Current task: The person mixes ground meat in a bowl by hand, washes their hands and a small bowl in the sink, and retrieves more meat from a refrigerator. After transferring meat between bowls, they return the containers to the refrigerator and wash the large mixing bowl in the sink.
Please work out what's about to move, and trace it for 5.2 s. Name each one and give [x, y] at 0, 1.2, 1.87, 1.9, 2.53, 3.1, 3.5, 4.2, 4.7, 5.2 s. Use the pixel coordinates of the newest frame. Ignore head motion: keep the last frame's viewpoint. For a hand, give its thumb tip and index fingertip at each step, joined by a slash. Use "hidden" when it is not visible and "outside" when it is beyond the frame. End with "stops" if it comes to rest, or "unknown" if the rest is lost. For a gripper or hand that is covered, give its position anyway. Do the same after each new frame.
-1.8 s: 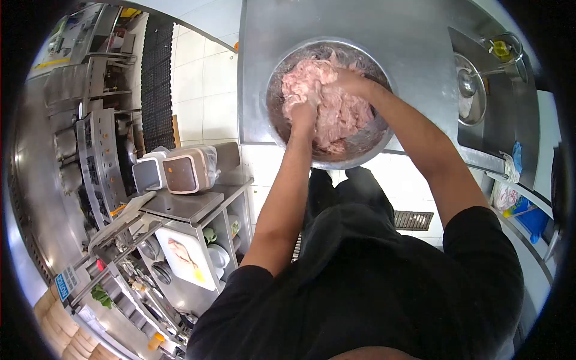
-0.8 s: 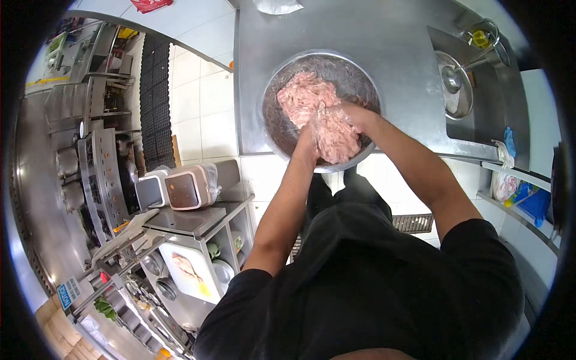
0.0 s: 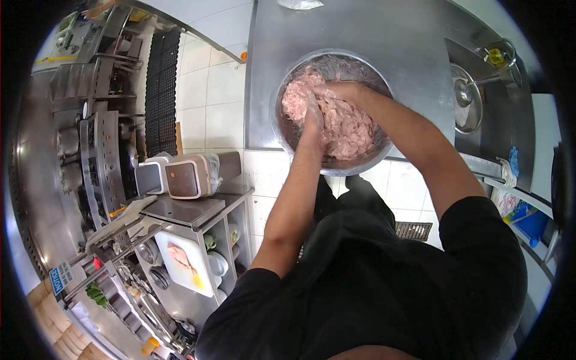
pink ground meat: [333, 119] [350, 110] [341, 119] [340, 119] [348, 120] [344, 113] [339, 115] [340, 115] [343, 116] [337, 119]
left hand: [309, 88]/[334, 90] [340, 137]/[346, 120] [325, 99]/[309, 95] [325, 96]/[309, 95] [343, 154]/[339, 140] [325, 120]/[318, 112] [323, 88]/[320, 97] [320, 80]/[313, 82] [331, 115]/[332, 108] [332, 97]/[337, 96]
right hand: [312, 91]/[314, 91] [347, 145]/[346, 139] [337, 89]/[331, 73] [331, 88]/[325, 74] [365, 153]/[361, 138] [364, 109]/[361, 99] [322, 93]/[321, 89] [319, 79]/[315, 70] [353, 115]/[354, 103] [328, 101]/[326, 96]

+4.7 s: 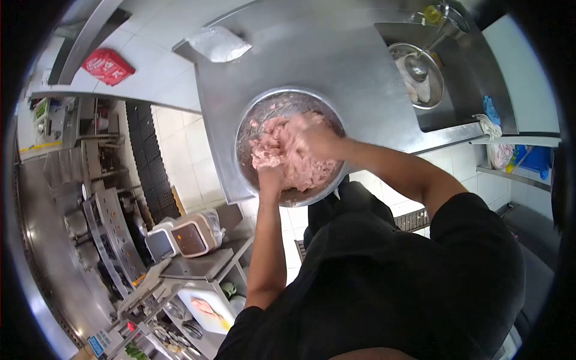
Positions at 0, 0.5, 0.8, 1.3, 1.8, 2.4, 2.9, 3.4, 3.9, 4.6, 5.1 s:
pink ground meat: [292, 151] [292, 153] [296, 148] [287, 146] [297, 141] [292, 147] [284, 144] [286, 140] [285, 140] [297, 145] [297, 145]
left hand: [280, 155]/[279, 149] [277, 139]/[282, 135] [292, 159]/[287, 161] [273, 138]/[276, 134] [276, 129]/[277, 141] [296, 160]/[289, 166] [294, 143]/[293, 146] [295, 148]/[312, 155] [276, 138]/[269, 137] [275, 150]/[267, 139] [286, 155]/[283, 139]
right hand: [302, 146]/[300, 134] [281, 139]/[278, 134] [312, 151]/[312, 142] [277, 137]/[275, 135] [282, 125]/[282, 123] [312, 160]/[313, 156] [285, 136]/[283, 126] [302, 160]/[300, 163] [288, 146]/[289, 140] [295, 150]/[295, 143] [302, 149]/[293, 139]

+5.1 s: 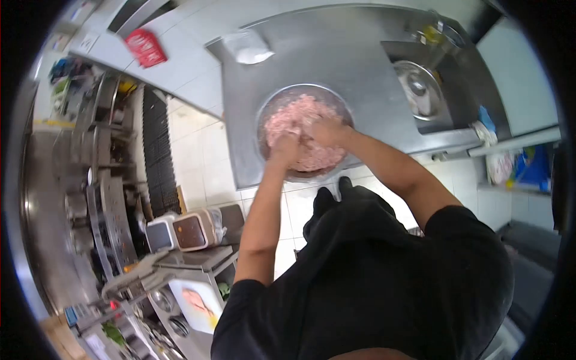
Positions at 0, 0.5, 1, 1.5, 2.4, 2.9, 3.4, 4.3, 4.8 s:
wide steel bowl of pale meat pieces: [419, 90] [419, 90] [419, 90] [419, 90] [419, 90] [419, 90] [423, 87] [427, 102] [427, 102]
left hand: [297, 142]/[296, 129] [299, 132]/[296, 121] [335, 128]/[318, 113] [257, 118]/[265, 111] [262, 129]/[269, 130] [288, 136]/[285, 137] [408, 64]/[396, 59] [416, 65]/[414, 63] [415, 62]/[410, 63]
right hand: [312, 136]/[305, 128] [322, 136]/[310, 132] [320, 119]/[304, 109] [300, 96]/[284, 93] [290, 95]/[272, 96] [332, 110]/[327, 100] [436, 67]/[434, 66] [412, 69]/[411, 70] [401, 64]/[400, 61]

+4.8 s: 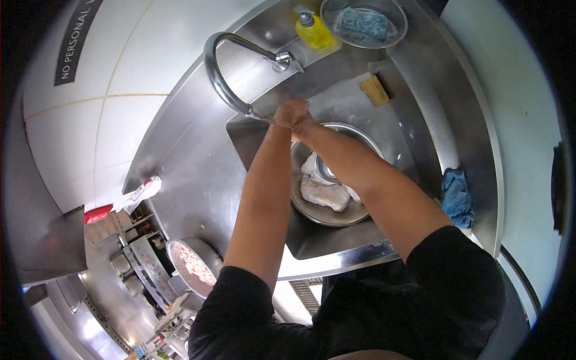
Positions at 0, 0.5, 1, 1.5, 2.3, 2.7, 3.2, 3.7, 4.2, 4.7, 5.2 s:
wide steel bowl of pale meat pieces: [336, 175] [336, 175] [336, 175] [336, 175] [336, 175] [336, 175] [337, 177] [321, 148] [309, 174] [293, 263] hidden
left hand: [309, 107]/[304, 108] [307, 114]/[307, 109] [277, 107]/[293, 102] [297, 103]/[307, 98] [283, 106]/[293, 99] [288, 105]/[302, 102] [290, 127]/[292, 129] [306, 175]/[309, 170] [263, 225]/[268, 223] [320, 314]/[321, 311] [362, 337]/[367, 334]
right hand: [281, 128]/[284, 116] [285, 124]/[289, 113] [279, 98]/[277, 102] [306, 110]/[294, 115] [285, 116]/[285, 101] [293, 121]/[289, 108] [361, 143]/[370, 140] [345, 106]/[354, 101] [349, 147]/[350, 152] [287, 276]/[270, 260] [277, 293]/[256, 289]

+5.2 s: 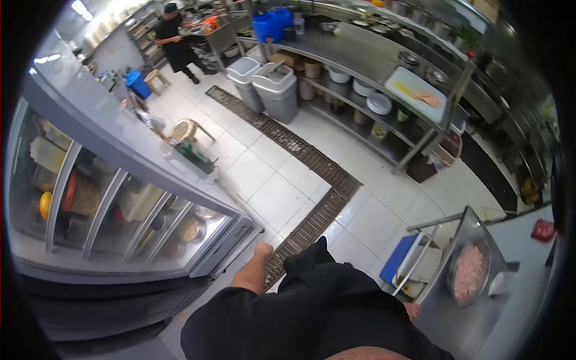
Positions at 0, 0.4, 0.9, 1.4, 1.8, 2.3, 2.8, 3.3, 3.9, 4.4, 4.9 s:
left hand: [271, 247]/[267, 249] [255, 235]/[252, 236] [255, 178]/[249, 181] [239, 171]/[240, 176] [210, 107]/[211, 111] [195, 103]/[195, 107] [193, 63]/[193, 66] [216, 33]/[214, 33] outside outside outside
right hand: [404, 305]/[423, 307] [409, 286]/[419, 286] [364, 155]/[366, 158] [296, 73]/[301, 78] [258, 50]/[259, 49] [229, 25]/[232, 24] [229, 23]/[231, 25] [233, 28]/[234, 29] [214, 0]/[215, 2] outside outside

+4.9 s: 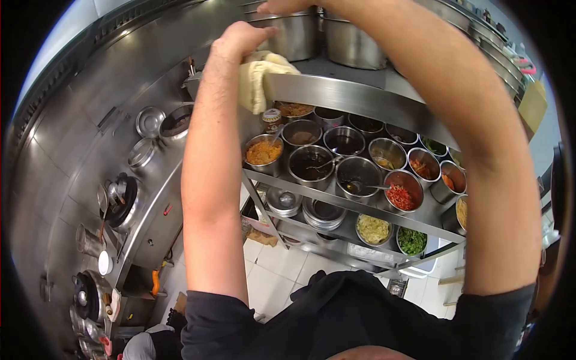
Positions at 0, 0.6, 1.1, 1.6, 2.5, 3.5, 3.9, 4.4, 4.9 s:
deep round steel pot: [284, 31] [279, 21] [278, 17] [252, 21] [170, 47] [158, 100] [179, 107] [341, 197] [497, 245]
smaller round steel pot: hidden hidden hidden hidden [173, 56] outside [374, 62] [374, 62] hidden
left hand: [280, 34]/[256, 38] [282, 14]/[257, 7] [275, 11]/[243, 10] unknown
right hand: [274, 13]/[273, 2] [246, 7]/[270, 1] [244, 2]/outside unknown

